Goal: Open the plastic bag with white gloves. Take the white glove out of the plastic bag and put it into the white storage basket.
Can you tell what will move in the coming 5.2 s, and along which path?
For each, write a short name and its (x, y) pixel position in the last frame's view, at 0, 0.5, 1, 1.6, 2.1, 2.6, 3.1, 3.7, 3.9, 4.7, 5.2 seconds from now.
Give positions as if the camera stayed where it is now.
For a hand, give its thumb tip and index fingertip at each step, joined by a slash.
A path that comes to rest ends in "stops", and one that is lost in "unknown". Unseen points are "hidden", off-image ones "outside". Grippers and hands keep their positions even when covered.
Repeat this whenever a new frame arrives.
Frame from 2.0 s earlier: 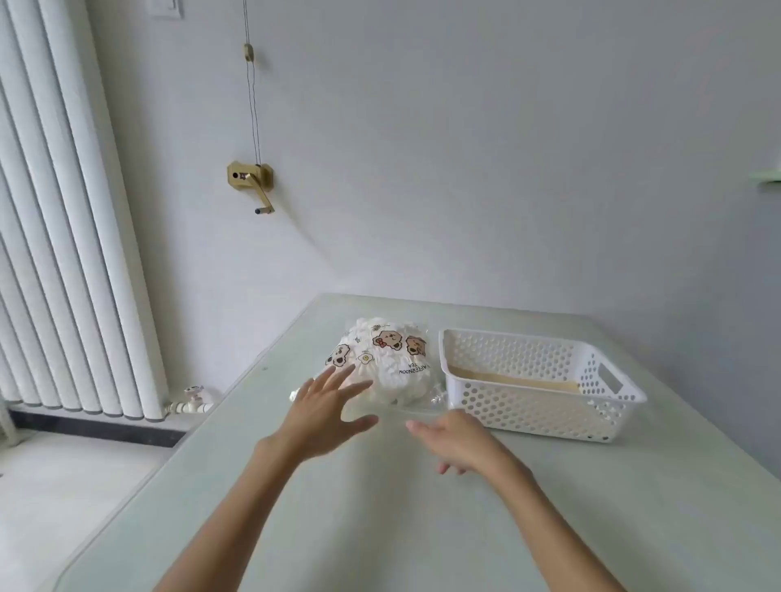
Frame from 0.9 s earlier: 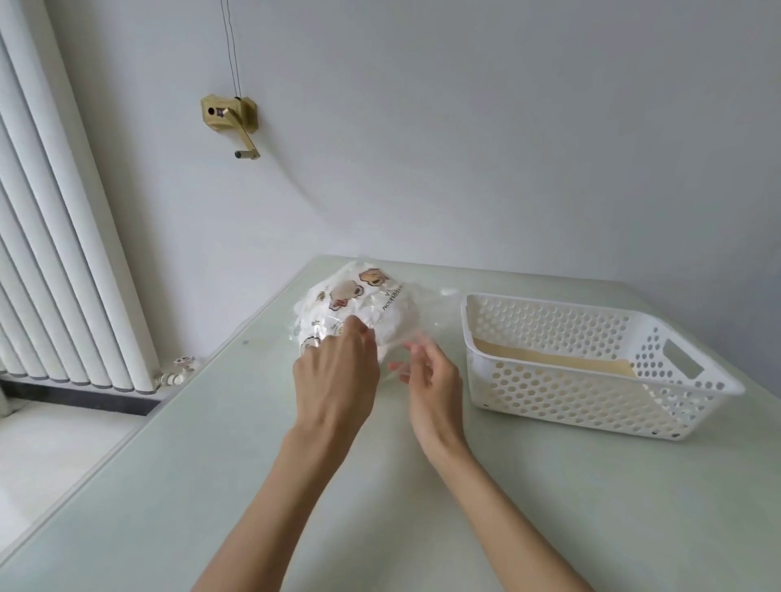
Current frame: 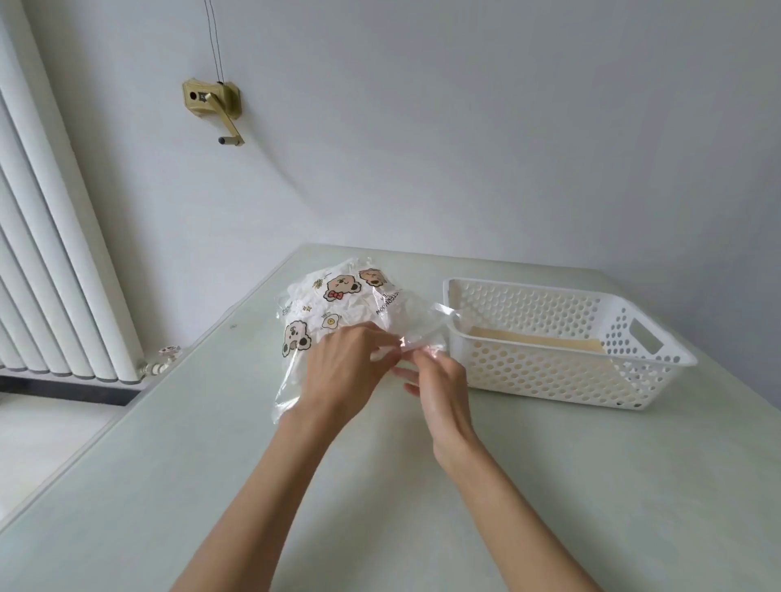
clear plastic bag with cartoon bear prints: (345, 317) (341, 319) (343, 321) (339, 322) (334, 319) (352, 306) (348, 317) (354, 313) (360, 320) (343, 299) (341, 291)
white glove: hidden hidden hidden hidden hidden hidden hidden hidden hidden (401, 331) (418, 342)
left hand: (400, 340)/(402, 340) (394, 342)/(402, 325) (404, 331)/(407, 339) (391, 333)/(397, 336) (373, 313)/(377, 321) (370, 325)/(360, 329) (339, 317)/(335, 322) (350, 269)/(347, 279) (371, 282)/(371, 290) (360, 306)/(362, 274) (414, 322)/(421, 282)
right hand: (417, 354)/(391, 351) (422, 332)/(409, 340) (412, 341)/(414, 346) (414, 358)/(411, 383) (409, 356)/(410, 369) (361, 364)/(391, 355) (427, 372)/(397, 384) (381, 426)/(420, 418) (385, 331)/(387, 306) (406, 354)/(430, 369) (417, 347)/(432, 345)

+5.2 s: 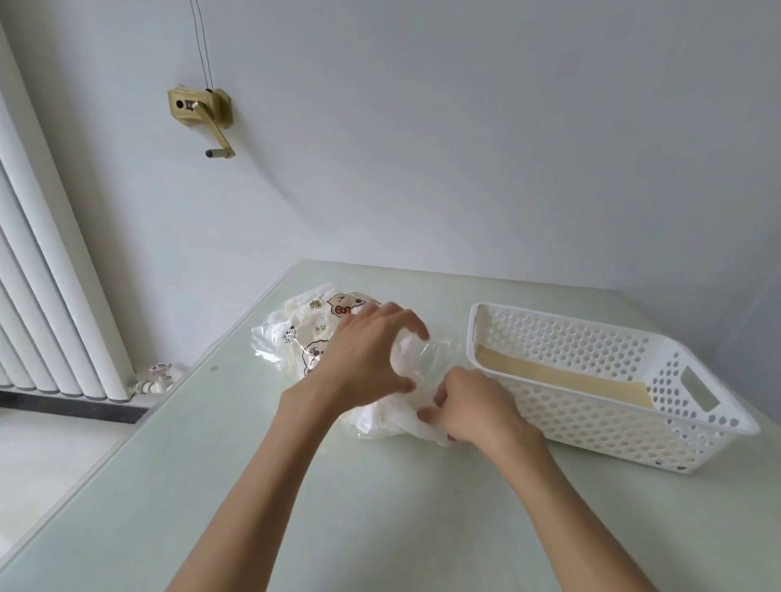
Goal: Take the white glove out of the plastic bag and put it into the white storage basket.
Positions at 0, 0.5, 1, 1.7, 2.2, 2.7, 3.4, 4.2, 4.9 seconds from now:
white glove: (421, 397) (434, 362) (462, 323) (584, 305) (611, 369) (619, 396) (662, 239) (580, 400) (559, 394)
left hand: (417, 377)/(426, 330) (430, 382)/(414, 360) (422, 375)/(402, 348) (511, 250)/(528, 271) (542, 326)/(525, 351) (536, 330)/(530, 356) (508, 192)/(501, 208) (572, 348)/(565, 329) (494, 351)/(501, 352)
right hand: (420, 405)/(437, 399) (457, 334)/(469, 341) (501, 280)/(490, 264) (568, 245)/(555, 237) (640, 295)/(647, 322) (633, 343)/(608, 344) (663, 150)/(669, 183) (630, 374)/(624, 358) (622, 432)/(582, 393)

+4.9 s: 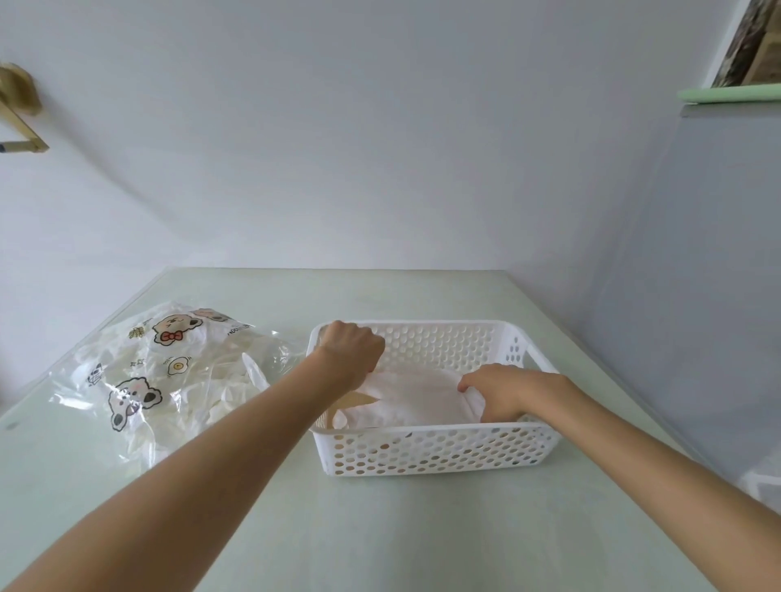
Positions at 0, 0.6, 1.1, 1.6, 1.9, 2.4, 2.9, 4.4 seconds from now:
clear plastic bag with cartoon bear prints: (172, 381) (172, 381) (172, 381) (157, 377) (159, 370) (156, 371) (162, 372) (167, 380)
white glove: (411, 397) (409, 395) (363, 429) stops
white glove: hidden hidden hidden (224, 411) (222, 394) (234, 358) (319, 333) (398, 348)
left hand: (361, 354)/(371, 354) (358, 399)/(349, 375) (238, 393)/(208, 367) (180, 385)/(197, 384) (201, 380)/(198, 369) (233, 401)/(208, 360) (217, 405)/(205, 364) (384, 311)/(376, 340)
right hand: (485, 418)/(455, 383) (497, 424)/(461, 392) (325, 362)/(310, 354) (245, 400)/(246, 405) (239, 362)/(245, 371) (263, 314)/(262, 323) (359, 259)/(356, 266) (410, 272)/(412, 285)

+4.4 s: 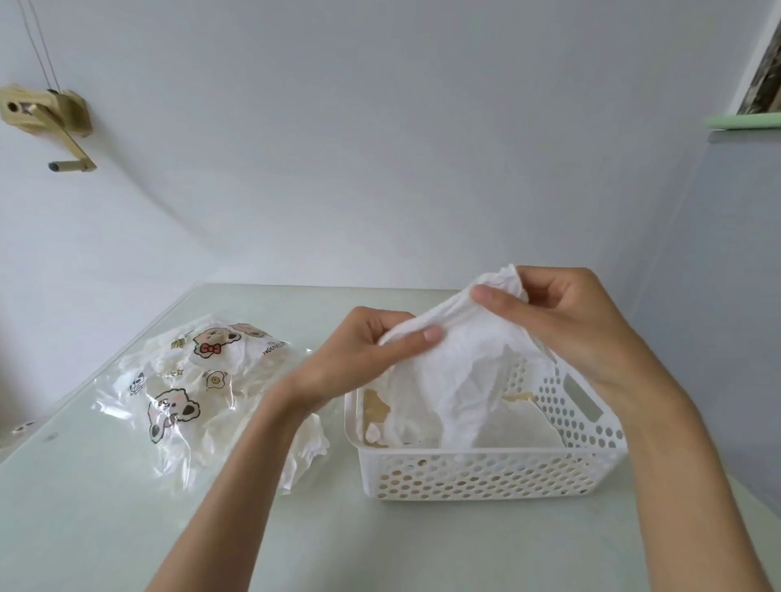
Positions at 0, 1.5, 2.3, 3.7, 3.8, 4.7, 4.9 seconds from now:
clear plastic bag with cartoon bear prints: (207, 394) (207, 394) (207, 394) (201, 390) (197, 389) (186, 390) (184, 392)
white glove: (458, 366) (459, 415) stops
left hand: (440, 328)/(428, 358) (397, 425)/(387, 385) (424, 432)/(434, 396) (230, 432)/(244, 383) (211, 430)/(233, 385) (248, 425)/(244, 375) (245, 423)/(242, 379)
right hand: (474, 289)/(470, 302) (527, 411)/(502, 377) (524, 434)/(498, 390) (290, 406)/(296, 410) (279, 391)/(283, 403) (261, 430)/(282, 424) (263, 414)/(277, 415)

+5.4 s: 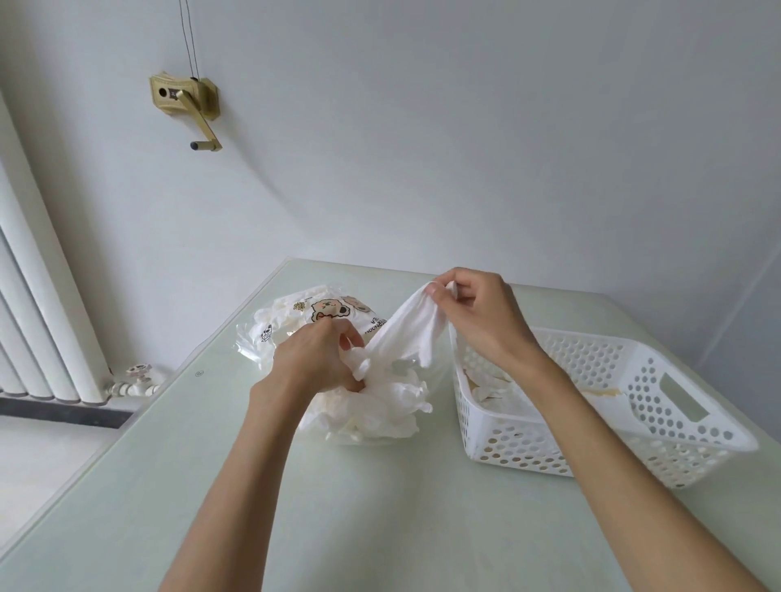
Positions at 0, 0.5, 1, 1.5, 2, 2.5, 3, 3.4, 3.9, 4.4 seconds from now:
white glove: (405, 336) (428, 340) (445, 313) (544, 298) (568, 340) (619, 337) (641, 292) (570, 368) (581, 397) (596, 411)
left hand: (366, 385)/(362, 343) (388, 402)/(383, 330) (393, 409)/(363, 419) (391, 408)/(395, 401) (561, 333)/(519, 296) (533, 307)/(525, 320) (514, 238)/(510, 269) (522, 307)/(508, 305) (544, 353)/(531, 335) (548, 393)/(548, 350)
right hand: (431, 284)/(426, 295) (439, 295)/(436, 314) (461, 245)/(459, 249) (565, 204)/(571, 235) (549, 263)/(540, 278) (664, 271)/(718, 319) (691, 249)/(685, 294) (619, 338)/(626, 343) (658, 385)/(640, 348) (619, 383)/(599, 356)

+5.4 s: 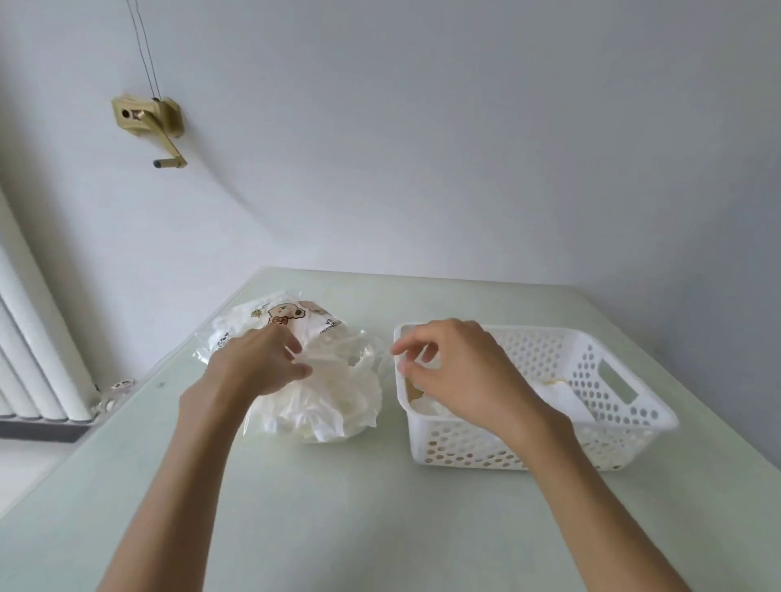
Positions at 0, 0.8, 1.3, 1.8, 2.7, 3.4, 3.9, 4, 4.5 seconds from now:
clear plastic bag with cartoon bear prints: (286, 356) (275, 350) (273, 350) (269, 351) (268, 351) stops
white glove: hidden (332, 358) (340, 365) (337, 354) (331, 336) (360, 319) (402, 341) (407, 345) (450, 329)
left hand: (309, 367)/(300, 351) (337, 381)/(306, 340) (311, 365)/(302, 336) (305, 380)/(307, 346) (302, 372)/(298, 342) (305, 403)/(305, 350) (427, 325)/(416, 299) (422, 312)/(421, 313) (463, 344)/(438, 252)
right hand: (402, 357)/(386, 351) (327, 328)/(339, 336) (341, 375)/(357, 342) (345, 317)/(346, 320) (353, 296)/(348, 299) (392, 268)/(401, 272) (423, 293)/(419, 287) (439, 315)/(438, 295) (494, 268)/(490, 287)

